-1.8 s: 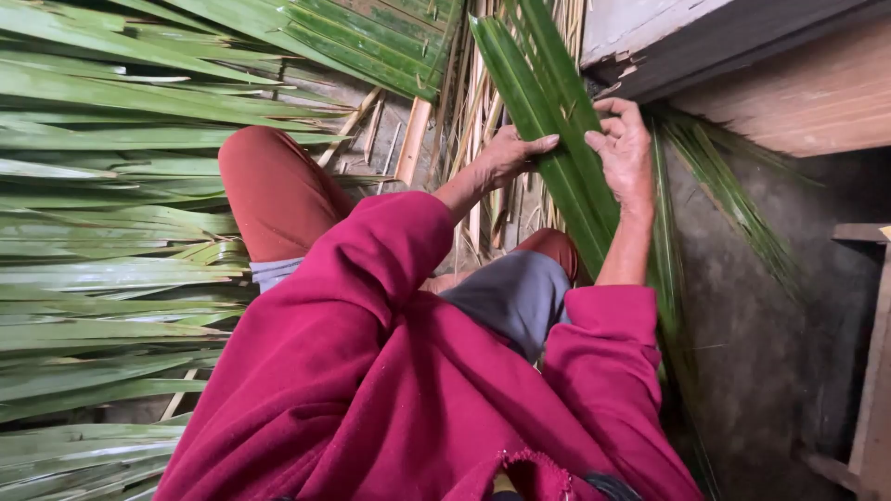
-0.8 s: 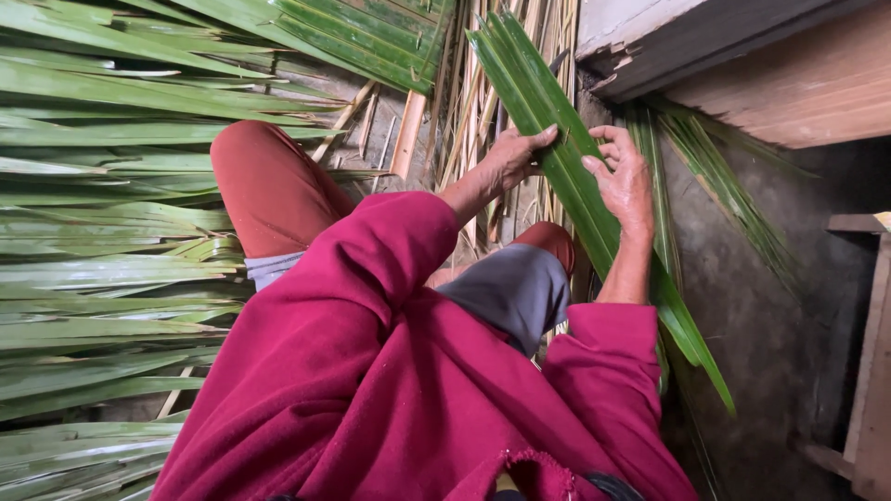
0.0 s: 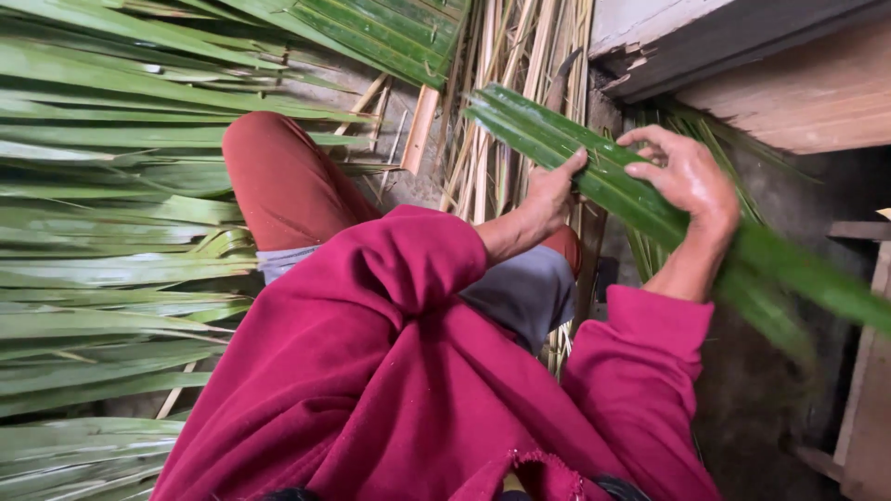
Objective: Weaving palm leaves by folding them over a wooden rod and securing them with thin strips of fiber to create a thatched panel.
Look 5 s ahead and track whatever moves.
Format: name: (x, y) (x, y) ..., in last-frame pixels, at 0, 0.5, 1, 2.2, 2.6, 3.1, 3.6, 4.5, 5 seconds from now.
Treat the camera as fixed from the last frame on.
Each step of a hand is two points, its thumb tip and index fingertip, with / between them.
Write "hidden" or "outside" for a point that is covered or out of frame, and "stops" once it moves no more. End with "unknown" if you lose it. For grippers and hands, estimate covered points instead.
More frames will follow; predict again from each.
long green palm leaves: (633, 195) (492, 139) (471, 121) (474, 94) (468, 85) (470, 88) (471, 91) (472, 85) (469, 82)
left hand: (581, 155)/(580, 160) (432, 110)/(435, 120) (408, 86)/(410, 107) (419, 53)/(418, 73) (418, 51)/(416, 87) (422, 53)/(424, 87) (442, 73)/(431, 85) (454, 55)/(440, 94) (458, 55)/(453, 81)
right hand: (637, 177)/(626, 140) (478, 117)/(464, 96) (441, 156)/(453, 151) (478, 85)/(503, 87) (473, 76)/(500, 94) (462, 73)/(490, 100) (459, 65)/(495, 87) (468, 60)/(499, 86) (475, 65)/(494, 87)

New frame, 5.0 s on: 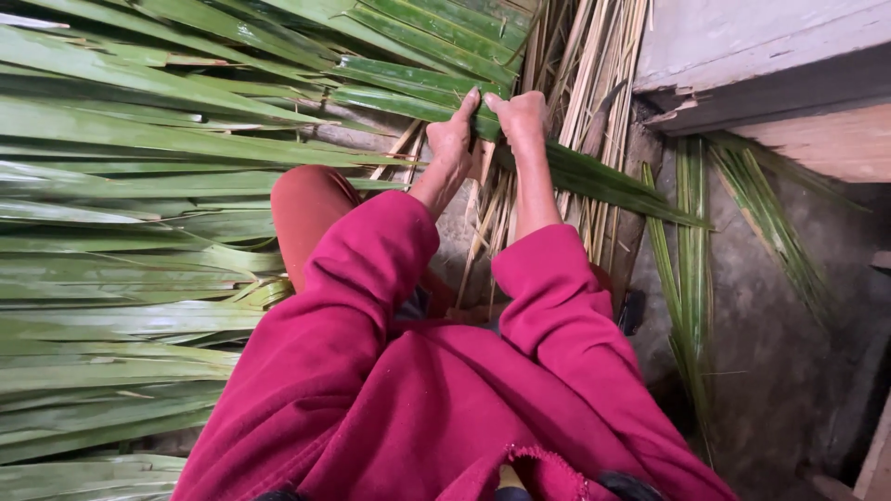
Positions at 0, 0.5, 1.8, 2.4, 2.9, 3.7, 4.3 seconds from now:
long green palm leaves: (484, 117) (477, 114) (458, 100) (421, 93) (413, 84) (409, 93) (408, 75)
left hand: (472, 94)/(469, 117) (475, 94)/(471, 128) (442, 75)/(448, 93) (419, 80)/(418, 94) (416, 64)/(416, 94) (405, 72)/(413, 88) (409, 53)/(413, 65)
right hand: (490, 101)/(509, 120) (496, 101)/(499, 118) (512, 90)/(516, 107) (500, 98)/(512, 113) (499, 97)/(517, 113) (517, 103)/(518, 97) (514, 94)/(518, 88)

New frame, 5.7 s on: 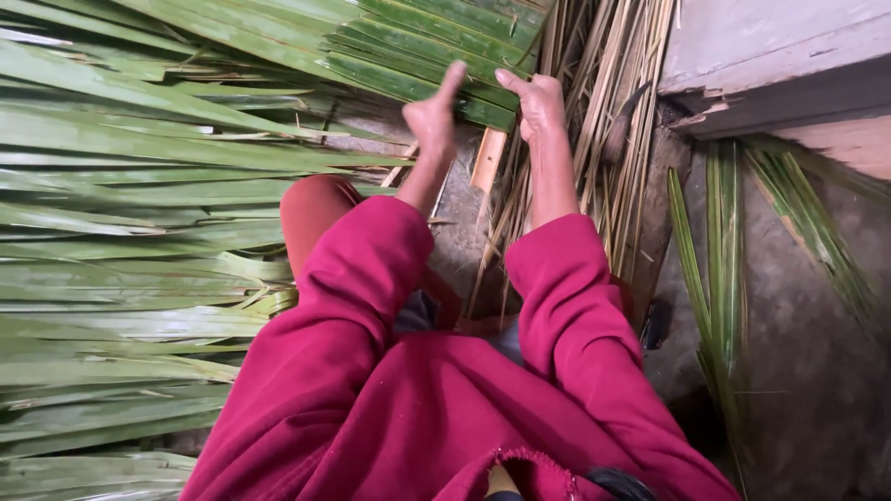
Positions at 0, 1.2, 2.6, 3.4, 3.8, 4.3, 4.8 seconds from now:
thatched leaf panel on wooden rod: (445, 28) (444, 17) outside outside outside stops
thin green fiber strip: hidden hidden (574, 104) (587, 117) (585, 109) (578, 105) (569, 103)
left hand: (457, 70)/(456, 99) (473, 84)/(470, 95) (487, 77)/(482, 95) (485, 77)/(481, 92) stops
right hand: (502, 76)/(524, 86) (498, 81)/(504, 86) (543, 34)/(538, 35) (524, 58)/(526, 51) (519, 61)/(522, 56) stops

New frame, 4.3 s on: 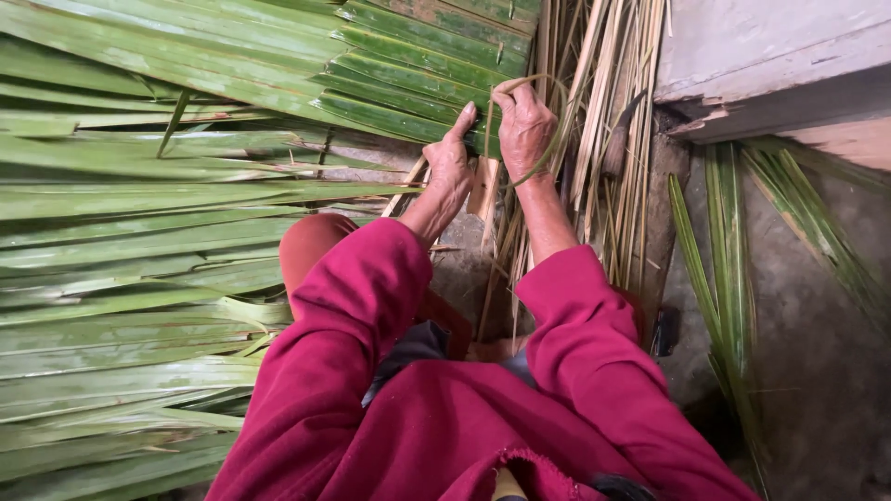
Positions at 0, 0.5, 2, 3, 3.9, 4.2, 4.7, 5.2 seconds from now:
thin green fiber strip: (561, 128) (553, 127) (507, 43) (518, 54) (514, 61) (512, 69) (506, 86) (500, 97)
left hand: (470, 111)/(469, 119) (469, 111)/(469, 117) (475, 88)/(476, 97) (478, 89)/(478, 96) (472, 95)/(469, 105) (472, 98)/(468, 107) (465, 105)/(461, 117) (455, 113)/(453, 125)
right hand: (498, 93)/(500, 89) (498, 94)/(498, 89) (501, 152)/(498, 133) (495, 127)/(499, 109) (493, 122)/(505, 109) (484, 129)/(491, 114) (514, 116)/(531, 93) (482, 117)/(478, 119)

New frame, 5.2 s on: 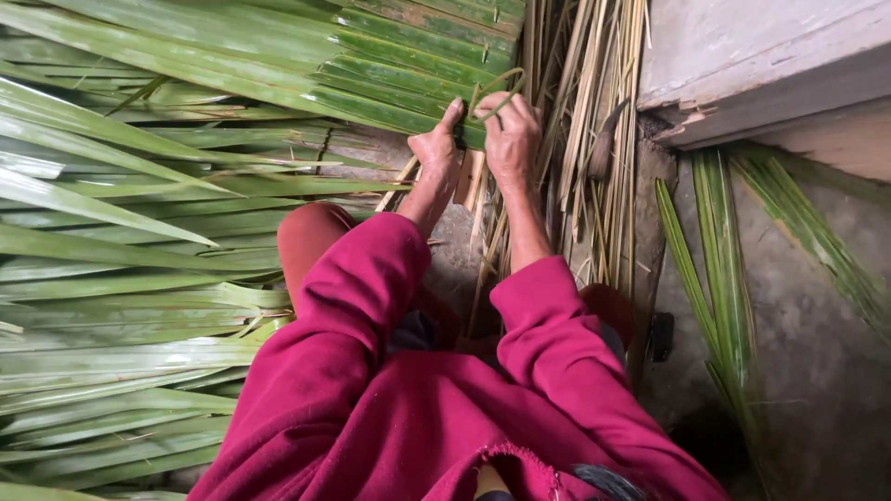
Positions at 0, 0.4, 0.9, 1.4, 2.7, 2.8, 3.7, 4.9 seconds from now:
thin green fiber strip: (501, 86) (492, 101) (491, 115) (471, 133) (448, 156) (450, 144) (493, 71) (474, 123)
left hand: (457, 104)/(455, 116) (462, 104)/(448, 122) (440, 168)/(440, 148) (453, 130)/(463, 90) (440, 120)/(464, 82) (442, 123)/(464, 84) (452, 130)/(469, 91) (451, 124)/(466, 84)
right hand: (482, 108)/(479, 109) (470, 120)/(470, 120) (471, 111)/(474, 113) (473, 130)/(469, 126) (441, 226)/(441, 222) (468, 178)/(474, 200) (485, 44)/(484, 44) (461, 131)/(472, 136)

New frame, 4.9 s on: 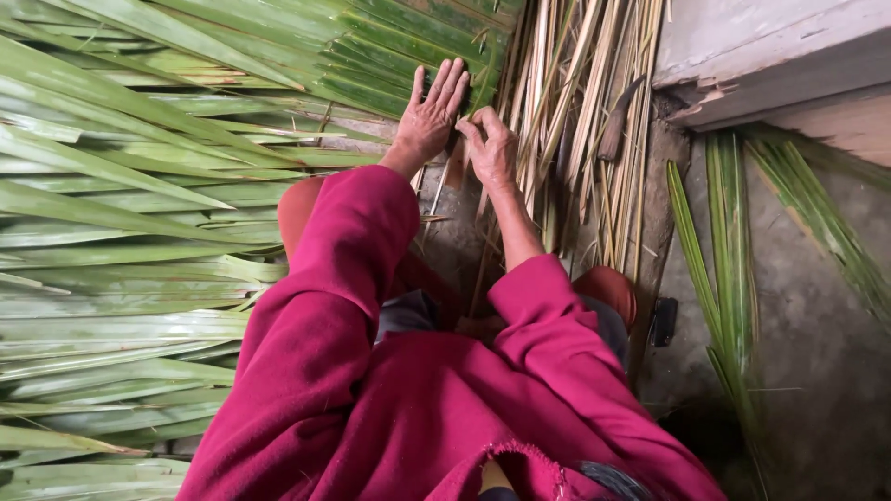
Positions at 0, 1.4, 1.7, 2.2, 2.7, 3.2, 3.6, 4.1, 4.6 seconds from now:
thin green fiber strip: (473, 114) (496, 98) (482, 119) (488, 113) (490, 112) (500, 127) (495, 122) stops
left hand: (449, 115)/(465, 72) (459, 122)/(474, 82) (469, 119)/(475, 79) (460, 121)/(475, 81) (443, 125)/(474, 83) (436, 122)/(473, 83) (432, 124)/(472, 82) (457, 127)/(473, 83) (444, 127)/(472, 85)
right hand: (460, 123)/(471, 128) (470, 128)/(478, 130) (466, 135)/(469, 130) (485, 115)/(483, 117) (485, 116)/(480, 119) (497, 109)/(487, 110) (488, 124)/(479, 123) (479, 132)/(470, 132) (470, 142)/(463, 146)

